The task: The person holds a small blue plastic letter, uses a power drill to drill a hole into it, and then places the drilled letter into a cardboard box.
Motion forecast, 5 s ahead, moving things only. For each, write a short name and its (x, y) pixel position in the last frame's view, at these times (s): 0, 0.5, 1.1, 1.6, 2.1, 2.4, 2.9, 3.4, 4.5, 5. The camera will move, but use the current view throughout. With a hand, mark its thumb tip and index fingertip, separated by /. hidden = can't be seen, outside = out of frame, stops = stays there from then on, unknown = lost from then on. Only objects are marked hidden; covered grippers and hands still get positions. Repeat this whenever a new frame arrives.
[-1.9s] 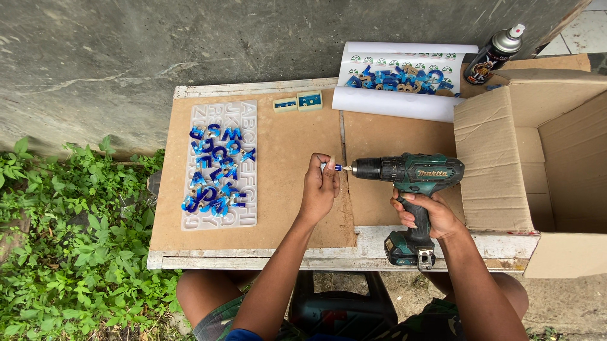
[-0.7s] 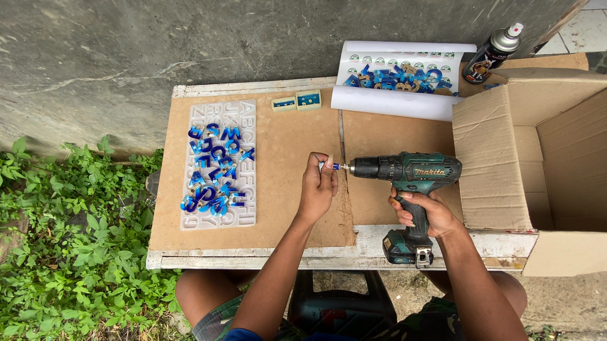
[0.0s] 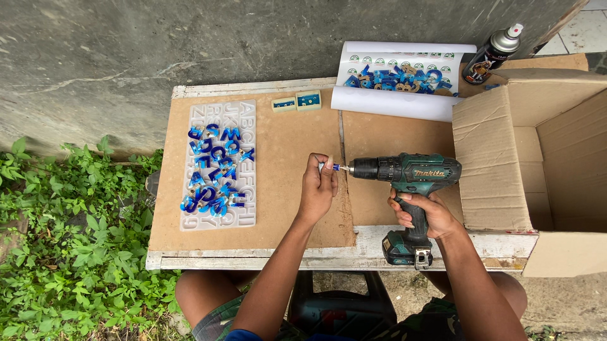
small blue plastic letter: (330, 167) (329, 167) (329, 166) (331, 167) (333, 168) (332, 167) (333, 167) (332, 167) (319, 161) (327, 170)
left hand: (329, 161)/(332, 164) (328, 161)/(331, 164) (328, 162)/(332, 164) (330, 162)/(333, 165) (331, 162)/(334, 166) (330, 162)/(334, 166) (332, 162)/(333, 166) (331, 162)/(335, 165) (315, 156)/(320, 158) (323, 160)/(326, 169)
right hand: (403, 197)/(393, 196) (402, 197)/(391, 195) (403, 196)/(393, 195) (404, 198)/(394, 196) (405, 198)/(394, 197) (405, 198)/(394, 197) (405, 198)/(395, 196) (405, 198)/(394, 197) (405, 197)/(395, 195) (406, 179)/(390, 178)

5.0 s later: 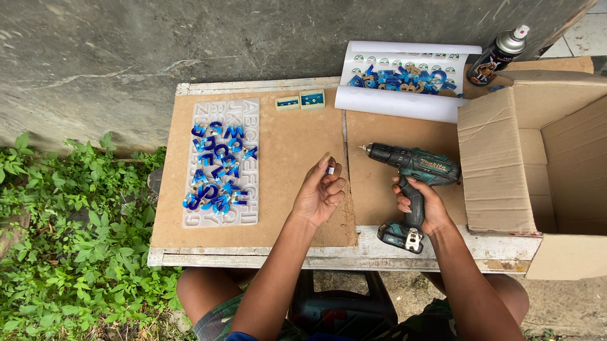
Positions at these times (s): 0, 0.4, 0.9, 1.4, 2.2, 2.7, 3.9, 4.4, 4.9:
green cordless power drill: (414, 174) (401, 168) (400, 169) (399, 170) (398, 170) (387, 171) (359, 172) stops
small blue plastic letter: (331, 170) (329, 173) (341, 178) (345, 181) (342, 166) (333, 169) (356, 186) (429, 136) (408, 157)
left hand: (326, 160)/(329, 168) (348, 184)/(333, 171) (363, 197)/(347, 176) (367, 203)/(351, 178) (362, 183)/(346, 162) (344, 183)/(337, 162) (349, 182)/(348, 181) (266, 210)/(275, 217) (256, 219)/(254, 215)
right hand: (409, 180)/(393, 178) (400, 179)/(385, 178) (396, 181)/(383, 182) (395, 183)/(386, 186) (391, 185)/(384, 188) (386, 184)/(382, 189) (353, 186)/(353, 176) (424, 134)/(429, 128) (424, 171)/(420, 172)

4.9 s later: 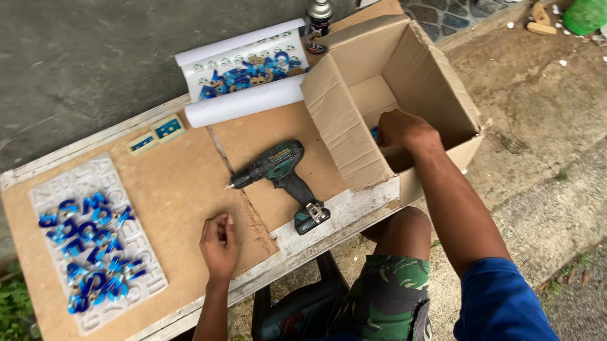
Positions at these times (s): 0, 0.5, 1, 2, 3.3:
green cordless power drill: (280, 170) (280, 170) (344, 158) (345, 155) (329, 166)
left hand: (229, 221)/(227, 217) (288, 189)/(287, 186) (302, 172)/(294, 162) (305, 163)/(298, 144) (293, 164)/(299, 163)
right hand: (393, 147)/(390, 148) (347, 175)/(374, 162) (354, 180)/(371, 175) (363, 181)/(366, 176) (353, 186)/(357, 181)

